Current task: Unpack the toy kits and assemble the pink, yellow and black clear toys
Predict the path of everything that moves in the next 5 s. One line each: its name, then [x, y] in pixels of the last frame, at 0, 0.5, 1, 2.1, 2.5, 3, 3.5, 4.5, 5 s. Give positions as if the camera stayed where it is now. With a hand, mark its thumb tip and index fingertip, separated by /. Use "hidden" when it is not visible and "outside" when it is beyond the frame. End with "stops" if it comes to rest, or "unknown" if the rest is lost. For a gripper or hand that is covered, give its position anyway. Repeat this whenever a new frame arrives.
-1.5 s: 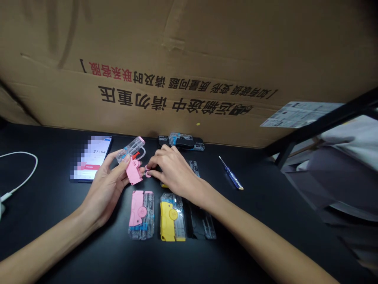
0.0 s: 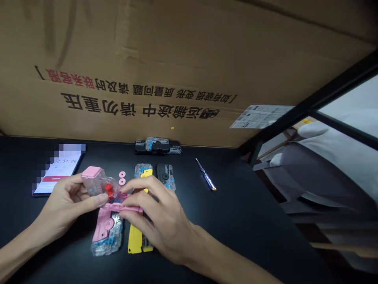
small clear toy water gun body with pink tip: [98, 184] [110, 183] [108, 183] [104, 199] [101, 201] [101, 200] [97, 186] [90, 184] [87, 191]
small pink toy gun grip: [125, 208] [125, 203] [110, 214] [117, 216] [106, 216] [105, 212] [105, 192] [114, 162] [100, 172]
left hand: [111, 199]/[108, 188] [118, 200]/[116, 184] [120, 192]/[121, 183] [121, 211]/[119, 202] [123, 210]/[109, 203] [123, 214]/[109, 200] [118, 190]/[110, 185] [103, 172]/[101, 175] [101, 182]/[99, 185]
right hand: [120, 213]/[120, 210] [125, 211]/[125, 202] [124, 208]/[126, 201] [133, 212]/[134, 224] [128, 210]/[125, 190] [126, 209]/[118, 188] [124, 198]/[116, 169] [125, 171]/[120, 148] [108, 184]/[108, 156]

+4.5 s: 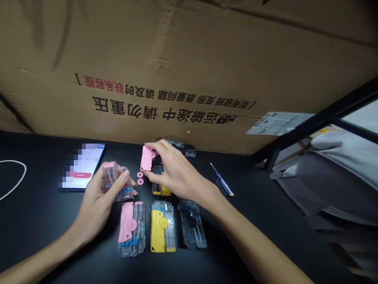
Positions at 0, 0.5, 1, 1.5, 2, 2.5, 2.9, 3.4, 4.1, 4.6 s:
small clear toy water gun body with pink tip: [117, 181] [114, 186] [113, 183] [112, 181] [113, 180] [112, 180] [119, 180] [129, 178] [148, 169] [149, 175]
small pink toy gun grip: [147, 159] [133, 169] [131, 173] stops
left hand: [130, 170]/[125, 173] [128, 179]/[123, 182] unknown
right hand: [146, 170]/[142, 148] [130, 182]/[129, 155] [127, 185]/[125, 164] [127, 185]/[128, 163] [126, 185]/[126, 165] [130, 185]/[130, 159] [131, 173]/[129, 166] [128, 201]/[116, 162] [144, 182]/[140, 157] [140, 185]/[144, 170]

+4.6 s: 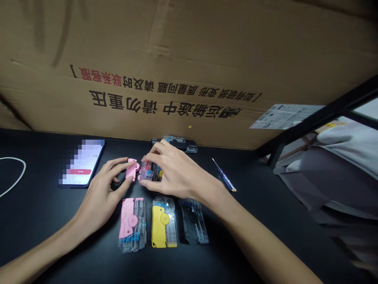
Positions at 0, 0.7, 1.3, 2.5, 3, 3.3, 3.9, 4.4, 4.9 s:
small clear toy water gun body with pink tip: [149, 171] [141, 172] [141, 174] [145, 171] stops
large pink and clear folding toy water gun: [133, 224] [133, 224] [133, 224] [133, 224] [134, 223] [131, 215] [159, 208] [156, 211] [154, 218]
pink round pivot cap: [133, 221] [133, 221] [133, 221] [133, 221] [134, 220] [131, 213] [156, 215] [157, 223] [156, 232]
left hand: [132, 174]/[136, 164] [132, 175]/[133, 164] [129, 175]/[130, 165] [132, 254]/[141, 182] [137, 254]/[141, 202] [130, 228]/[145, 189] [147, 228]/[156, 182] [150, 222]/[156, 209] [149, 225]/[154, 216]
right hand: [140, 181]/[144, 166] [134, 185]/[136, 163] [135, 188]/[134, 164] [184, 176]/[177, 170] [186, 178]/[180, 175] [183, 182]/[176, 180] [167, 212]/[161, 187] [169, 217]/[165, 198] [169, 226]/[179, 216]

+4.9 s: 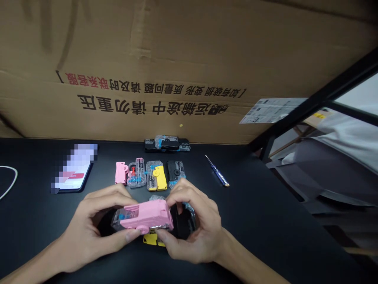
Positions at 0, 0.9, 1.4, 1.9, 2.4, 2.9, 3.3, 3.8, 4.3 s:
large pink and clear folding toy water gun: [143, 216] [145, 195] [147, 199] [150, 219] [139, 203] [140, 202] stops
pink round pivot cap: [142, 230] [147, 202] [147, 207] [158, 222] [145, 207] [145, 207] [148, 203] stops
left hand: [139, 224]/[142, 214] [141, 211]/[152, 196] [138, 210]/[153, 188] [143, 230]/[157, 201] [132, 195]/[141, 176] [139, 205]/[144, 189] [141, 210]/[141, 196] [141, 219]/[139, 206] [139, 219]/[141, 205]
right hand: [159, 223]/[165, 212] [153, 204]/[150, 202] [148, 208]/[155, 184] [158, 205]/[165, 188] [154, 208]/[160, 192] [157, 201]/[151, 183] [151, 208]/[151, 203] [157, 208]/[151, 207] [162, 207]/[152, 208]

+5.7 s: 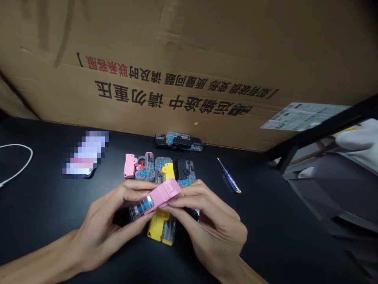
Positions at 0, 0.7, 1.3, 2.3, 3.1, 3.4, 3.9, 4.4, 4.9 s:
large pink and clear folding toy water gun: [155, 199] [150, 193] [149, 202] [153, 208] [152, 195] [145, 186] [118, 164] [119, 160] [126, 165]
pink round pivot cap: [164, 205] [168, 200] hidden hidden [163, 210] [166, 208] [161, 199] [133, 208] [131, 210]
pink round pivot cap: hidden hidden hidden hidden hidden [156, 201] [121, 175] [123, 170] [128, 174]
left hand: [145, 213]/[153, 200] [147, 195]/[148, 173] [147, 191]/[157, 169] [154, 265]/[165, 182] [147, 210]/[157, 197] [143, 200]/[149, 206] [111, 161]/[122, 175] [113, 157]/[121, 168] [122, 162]/[129, 164]
right hand: [168, 201]/[166, 205] [170, 198]/[166, 196] [167, 202]/[163, 206] [171, 203]/[168, 207] [164, 207]/[161, 209] [164, 206]/[163, 206] [164, 200]/[157, 199] [131, 206]/[134, 208] [129, 204]/[130, 205]

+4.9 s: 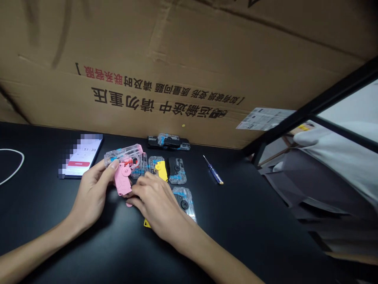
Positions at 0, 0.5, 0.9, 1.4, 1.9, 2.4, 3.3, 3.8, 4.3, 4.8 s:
large pink and clear folding toy water gun: [123, 163] [125, 159] [137, 165] [141, 168] [143, 169] [139, 166] [126, 157] stops
pink round pivot cap: [126, 170] [131, 168] [138, 177] [139, 180] [140, 181] [140, 182] [131, 192] stops
left hand: [120, 159]/[126, 163] [125, 161]/[127, 164] [137, 176]/[141, 170] [135, 182]/[140, 174] [136, 183]/[141, 178] [134, 177]/[140, 165] [130, 163]/[129, 158] stops
right hand: [126, 200]/[128, 201] [142, 175]/[143, 180] [143, 178]/[139, 178] [143, 179]/[141, 180] [143, 180]/[143, 183] [141, 182]/[141, 185] [129, 192]/[133, 196] [131, 191]/[132, 194] [128, 200]/[132, 198] [129, 201]/[133, 200]

